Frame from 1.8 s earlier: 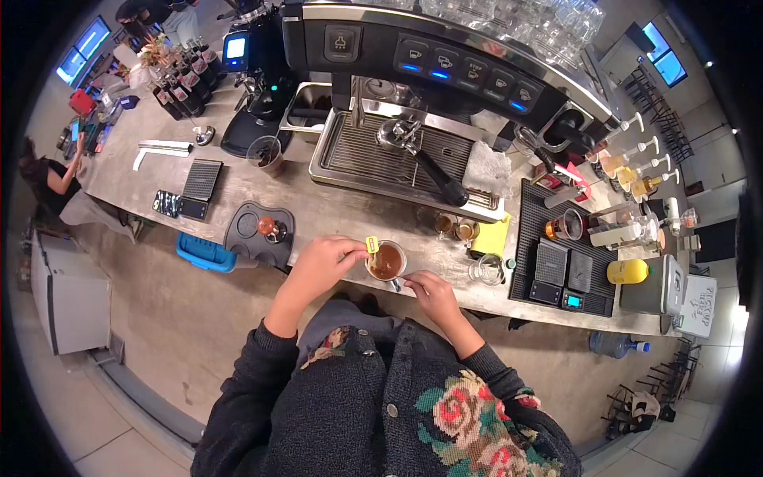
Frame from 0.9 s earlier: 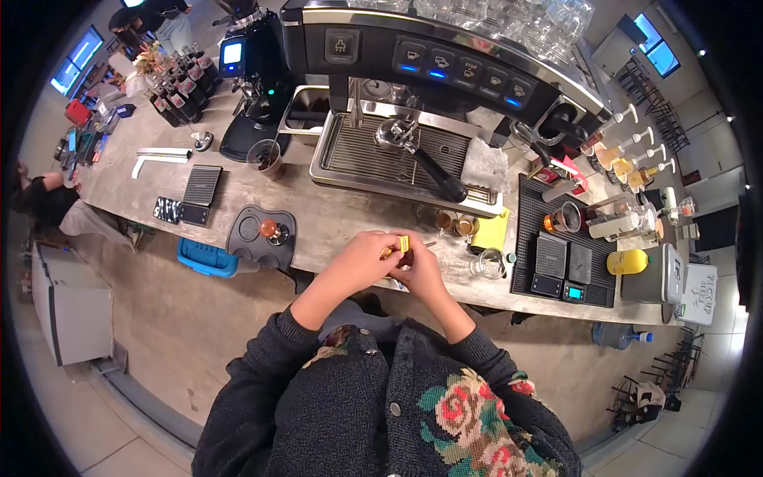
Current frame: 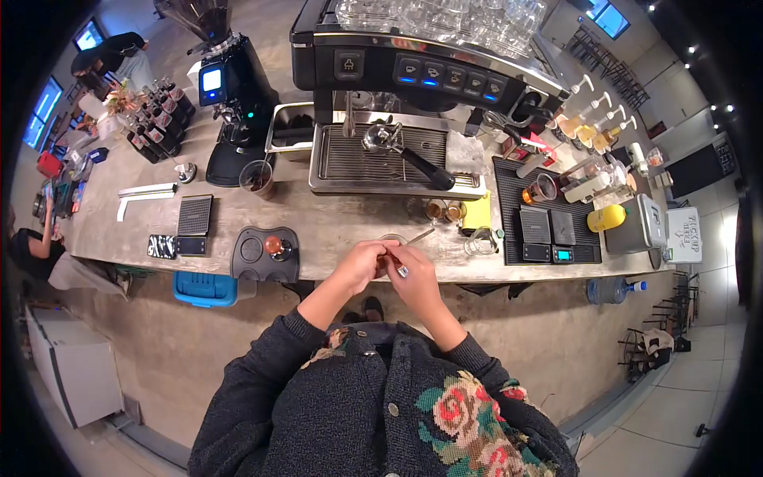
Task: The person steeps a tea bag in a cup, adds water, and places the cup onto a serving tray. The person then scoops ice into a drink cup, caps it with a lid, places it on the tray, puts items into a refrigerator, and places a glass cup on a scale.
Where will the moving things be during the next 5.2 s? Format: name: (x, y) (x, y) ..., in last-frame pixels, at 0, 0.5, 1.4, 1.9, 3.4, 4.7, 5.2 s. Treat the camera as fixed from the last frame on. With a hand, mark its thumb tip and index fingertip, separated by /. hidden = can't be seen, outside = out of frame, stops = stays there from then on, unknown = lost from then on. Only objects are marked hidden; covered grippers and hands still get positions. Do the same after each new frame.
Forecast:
thin dark stirrer: (420, 236) (420, 236) (427, 228) (396, 243) (385, 240) (387, 255) (388, 257)
left hand: (383, 249)/(397, 244) (374, 232)/(398, 248) (418, 232)/(419, 224) (399, 232)/(397, 228) (377, 237)/(378, 231) (378, 271)/(386, 267) (379, 280)/(388, 276)
right hand: (389, 263)/(387, 248) (398, 258)/(393, 249) (437, 263)/(431, 257) (432, 247)/(431, 241) (413, 236)/(410, 232) (412, 231)/(410, 228) (419, 227)/(416, 221)

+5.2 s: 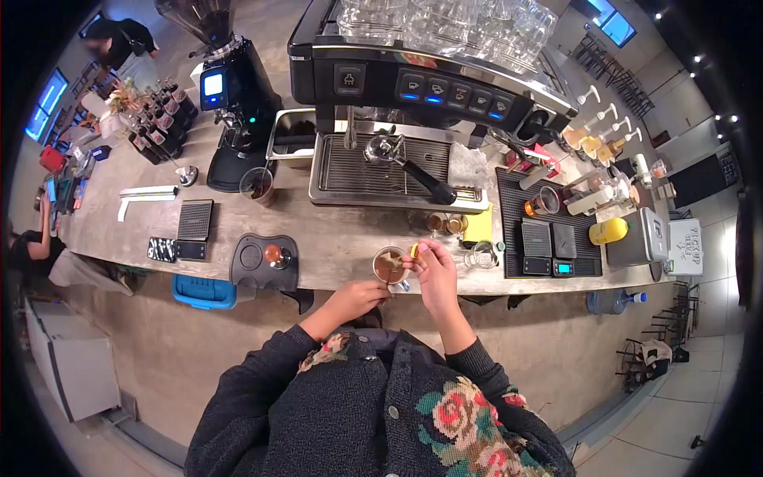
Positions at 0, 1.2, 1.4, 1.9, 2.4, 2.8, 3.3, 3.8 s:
right hand: (420, 250)/(416, 243) (410, 258)/(408, 247) stops

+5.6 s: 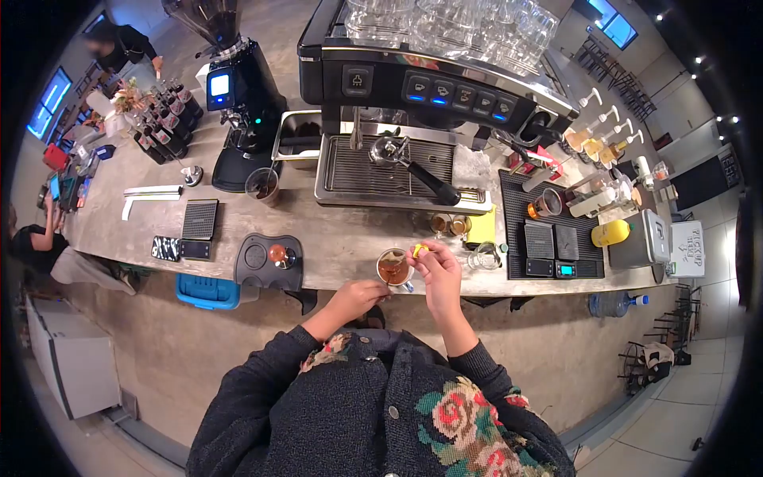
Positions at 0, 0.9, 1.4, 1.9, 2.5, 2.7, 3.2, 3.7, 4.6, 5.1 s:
tea bag with yellow tag: hidden hidden (395, 261) (395, 262) (395, 262) (398, 261) (485, 253) (504, 241) (486, 182) (491, 182)
thin dark stirrer: (387, 280) (388, 279) (388, 280) (390, 284) (387, 287) (386, 285) (386, 284) (396, 276) (389, 269) (392, 258)
left hand: (377, 298)/(385, 294) (377, 299)/(386, 295) (377, 299)/(386, 295) (381, 303)/(389, 299) (376, 305)/(385, 300) (376, 303)/(383, 298) (376, 302)/(382, 296) (391, 283)/(392, 279) (380, 277)/(377, 273) (383, 267)/(381, 262)

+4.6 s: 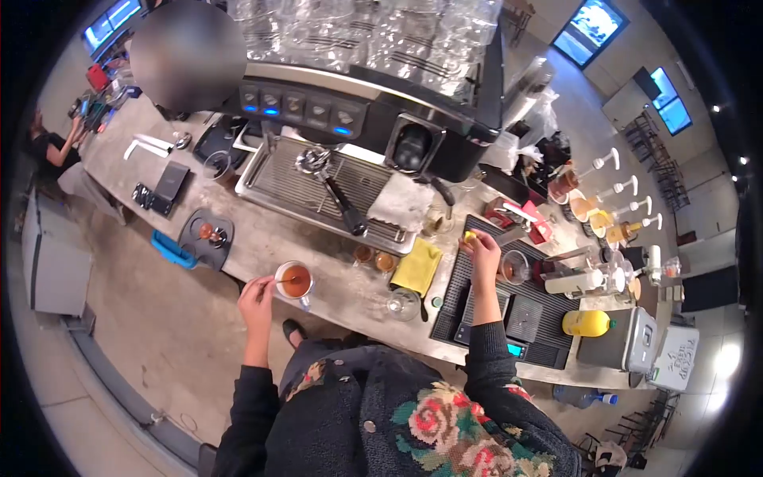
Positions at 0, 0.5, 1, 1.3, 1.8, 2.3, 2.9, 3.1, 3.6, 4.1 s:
ceramic tea cup with blue handle: (294, 281) (294, 281) (294, 281) (298, 279) (310, 286) (351, 343) (517, 415) (550, 404) (581, 354) (580, 341)
thin dark stirrer: (284, 281) (284, 270) (294, 288) (315, 300) (312, 315) (383, 353) (532, 409) (565, 399) (587, 355) (581, 330)
left hand: (271, 285)/(270, 280) (270, 276)/(270, 270) (290, 300)/(288, 267) (290, 297)/(289, 246) (302, 307)/(315, 259) (339, 361)/(367, 313) (504, 429)/(537, 390) (535, 420)/(566, 381) (573, 360)/(583, 333) (597, 321)/(599, 307)
right hand: (471, 238)/(471, 231) (437, 276)/(442, 259) (287, 299)/(285, 287) (307, 299)/(306, 296) (308, 320)/(308, 317) (389, 366)/(393, 364) (508, 432)/(502, 431) (541, 419)/(536, 419) (575, 369)/(572, 371) (579, 361)/(576, 360)

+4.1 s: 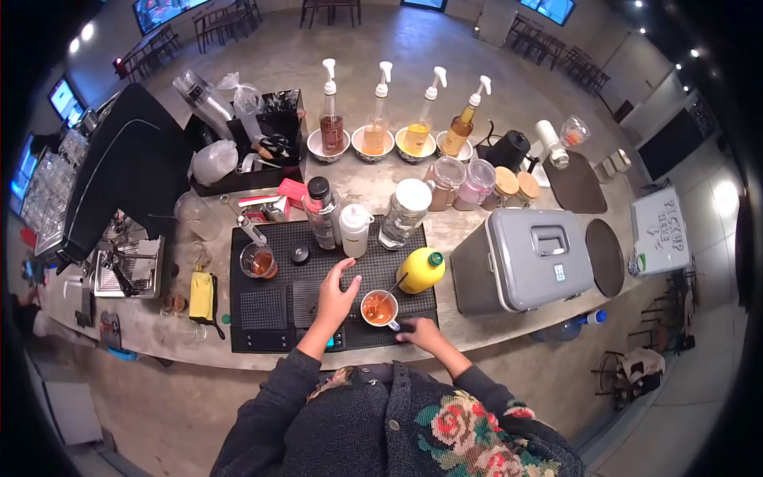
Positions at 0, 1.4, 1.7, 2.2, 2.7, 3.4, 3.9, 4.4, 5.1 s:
clear water pitcher with white lid: (404, 213) (456, 191) (455, 329) (414, 338) (416, 347) (420, 346) (420, 346) (421, 347) (434, 335)
left hand: (355, 281)/(348, 261) (358, 303)/(360, 300) (355, 301)/(357, 298) (355, 314)/(360, 299) (360, 316)/(364, 297) (357, 315)/(362, 299) stops
right hand: (402, 331)/(401, 331) (502, 137)/(499, 151) (486, 291)/(493, 322) (414, 332)/(425, 347) (405, 326)/(421, 340) (400, 318)/(419, 331) (398, 315)/(418, 331) (397, 315)/(416, 330) (437, 324)/(440, 337)

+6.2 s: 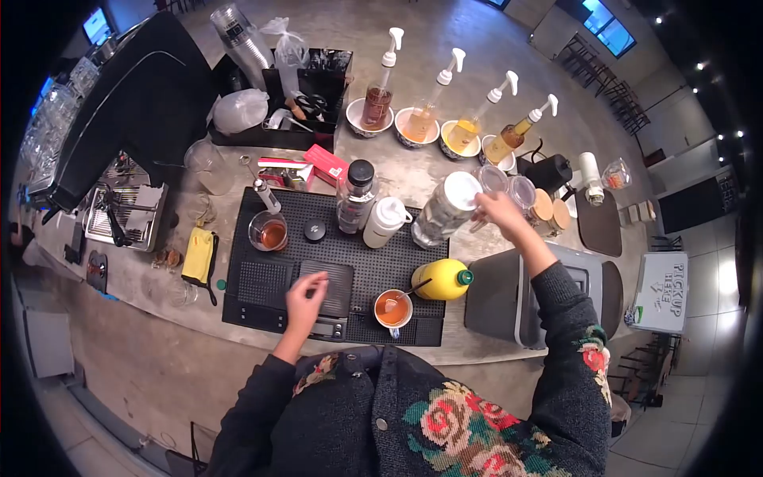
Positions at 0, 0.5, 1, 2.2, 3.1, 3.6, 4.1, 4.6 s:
ceramic tea cup with blue handle: (392, 309) (392, 309) (392, 309) (392, 309) (392, 309) (413, 314) (433, 341) (537, 390)
thin dark stirrer: (414, 290) (414, 290) (398, 303) (262, 287) (210, 167) (210, 167) (210, 167) hidden
left hand: (323, 287)/(322, 275) (280, 252)/(233, 232) (267, 261)/(221, 240) (208, 347)/(172, 330) (216, 303)/(218, 284) (319, 348)/(330, 330) (398, 379)/(402, 361) (514, 409)/(522, 400)
right hand: (479, 195)/(475, 205) (485, 213)/(488, 218) (403, 287)/(406, 290) (282, 326)/(278, 319) (211, 236)/(209, 230) (404, 341)/(408, 337) (443, 365)/(438, 369) (538, 411)/(534, 411)

